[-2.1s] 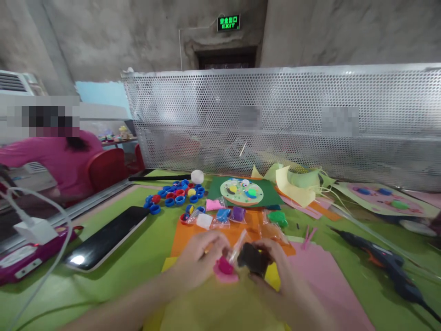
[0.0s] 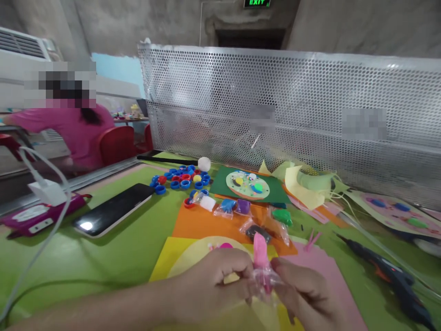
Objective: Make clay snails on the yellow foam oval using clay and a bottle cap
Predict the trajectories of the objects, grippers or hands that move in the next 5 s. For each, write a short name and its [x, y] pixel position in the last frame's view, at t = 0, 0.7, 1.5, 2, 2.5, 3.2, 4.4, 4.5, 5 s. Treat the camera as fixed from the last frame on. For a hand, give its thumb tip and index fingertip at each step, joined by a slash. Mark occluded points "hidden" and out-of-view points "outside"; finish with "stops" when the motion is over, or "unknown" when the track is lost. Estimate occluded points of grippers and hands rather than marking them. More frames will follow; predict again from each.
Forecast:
bag of pink clay: [261, 257] [264, 269] [264, 268] [253, 281] [260, 271] [256, 281] [267, 244] [270, 246] [270, 246]
left hand: [259, 284]/[246, 302] [240, 251]/[237, 235] [251, 260]/[220, 195] [247, 261]/[221, 202] [243, 242]/[222, 199] [250, 254]/[226, 203] [242, 250]/[247, 223] [239, 257]/[255, 233] [235, 290]/[274, 280]
right hand: [271, 277]/[280, 314] [258, 272]/[258, 248] [257, 272]/[259, 238] [254, 288]/[250, 252] [258, 281]/[260, 248] [259, 283]/[252, 250] [261, 264]/[254, 252] [254, 272]/[253, 268] [258, 271]/[254, 277]

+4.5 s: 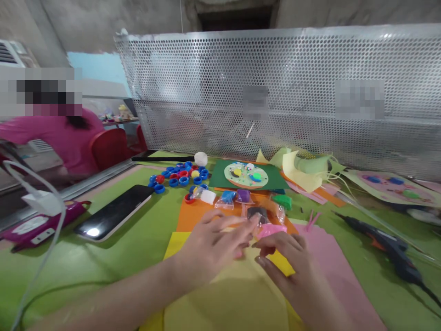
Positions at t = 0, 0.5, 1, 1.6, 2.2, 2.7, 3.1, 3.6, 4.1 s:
small piece of pink clay: hidden hidden hidden [255, 239] [256, 246] [254, 245] [241, 226] [247, 236] [249, 236]
left hand: [242, 244]/[256, 220] [240, 274]/[276, 261] [236, 255]/[261, 241] [247, 243]/[252, 208] [247, 246]/[259, 216] [246, 243]/[257, 221] [236, 226]/[243, 202] [242, 237]/[250, 212] [244, 238]/[253, 214]
right hand: [258, 256]/[257, 253] [261, 255]/[258, 261] [260, 254]/[254, 257] [265, 244]/[257, 247] [265, 249]/[264, 255] [265, 248]/[265, 262] [261, 249]/[253, 251] [259, 247]/[257, 255] [267, 238]/[265, 250]

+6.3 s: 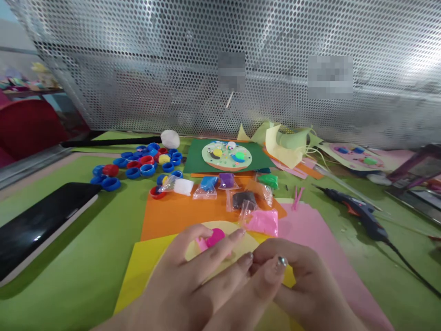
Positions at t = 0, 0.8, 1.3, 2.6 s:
small piece of pink clay: hidden [247, 252] [242, 249] [236, 244]
left hand: [234, 295]/[279, 282] [234, 250]/[238, 215] [232, 248]/[239, 226] [225, 240]/[233, 221]
right hand: [259, 270]/[250, 274] [256, 241]/[253, 250] [257, 236]/[257, 258] [253, 247]/[245, 247]

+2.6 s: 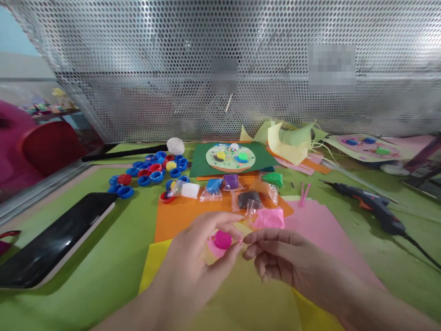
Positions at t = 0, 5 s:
small piece of pink clay: [241, 241] [204, 235]
left hand: [231, 237]/[238, 220] [189, 235]/[202, 193]
right hand: [258, 243]/[250, 243] [242, 264]/[251, 266]

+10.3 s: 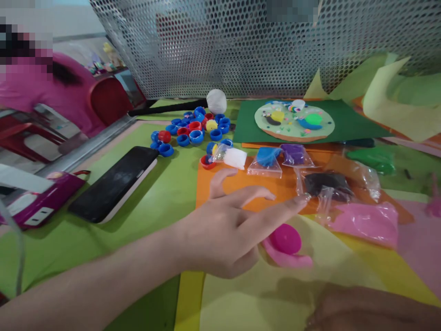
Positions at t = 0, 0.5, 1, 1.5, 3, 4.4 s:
bag of black clay: [325, 186] [325, 186] [325, 186] [325, 186] [325, 186] [338, 203]
bag of pink clay: [363, 222] [363, 222] [363, 222] outside hidden hidden
left hand: [247, 232]/[304, 202] [246, 232]/[306, 206] [247, 223]/[297, 186] [272, 220]/[280, 190] [351, 315]/outside [317, 214]/[302, 217]

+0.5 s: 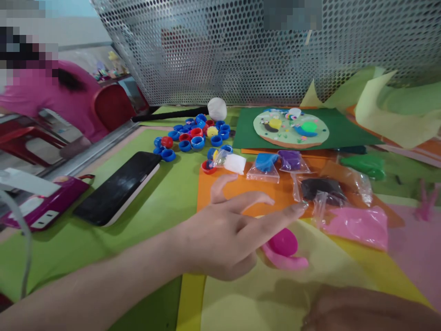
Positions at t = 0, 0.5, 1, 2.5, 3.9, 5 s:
bag of black clay: [321, 190] [321, 190] [321, 190] [321, 190] [323, 200] outside
bag of pink clay: [355, 225] [355, 225] [395, 231] outside hidden hidden
left hand: [245, 234]/[300, 209] [246, 226]/[291, 191] [269, 223]/[277, 195] [342, 310]/outside [309, 217]/[297, 220] unknown

